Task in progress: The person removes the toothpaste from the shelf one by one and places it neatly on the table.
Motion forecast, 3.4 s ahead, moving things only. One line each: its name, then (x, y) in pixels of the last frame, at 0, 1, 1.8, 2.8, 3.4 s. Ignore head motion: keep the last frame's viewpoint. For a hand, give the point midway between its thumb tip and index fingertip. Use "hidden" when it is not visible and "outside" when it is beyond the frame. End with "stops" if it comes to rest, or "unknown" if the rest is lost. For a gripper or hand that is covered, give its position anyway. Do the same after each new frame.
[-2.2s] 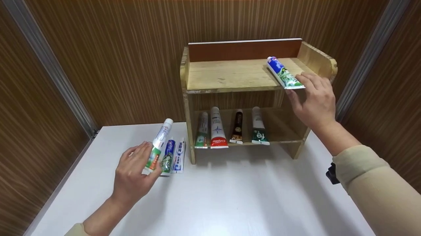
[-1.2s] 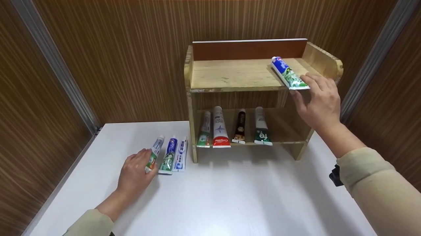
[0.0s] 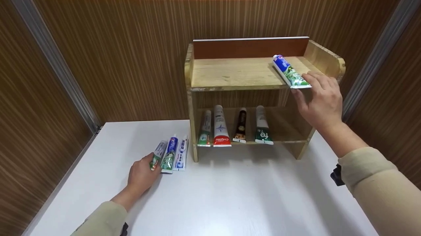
left hand: (159, 157) (162, 159) (162, 159) (171, 149) (199, 138)

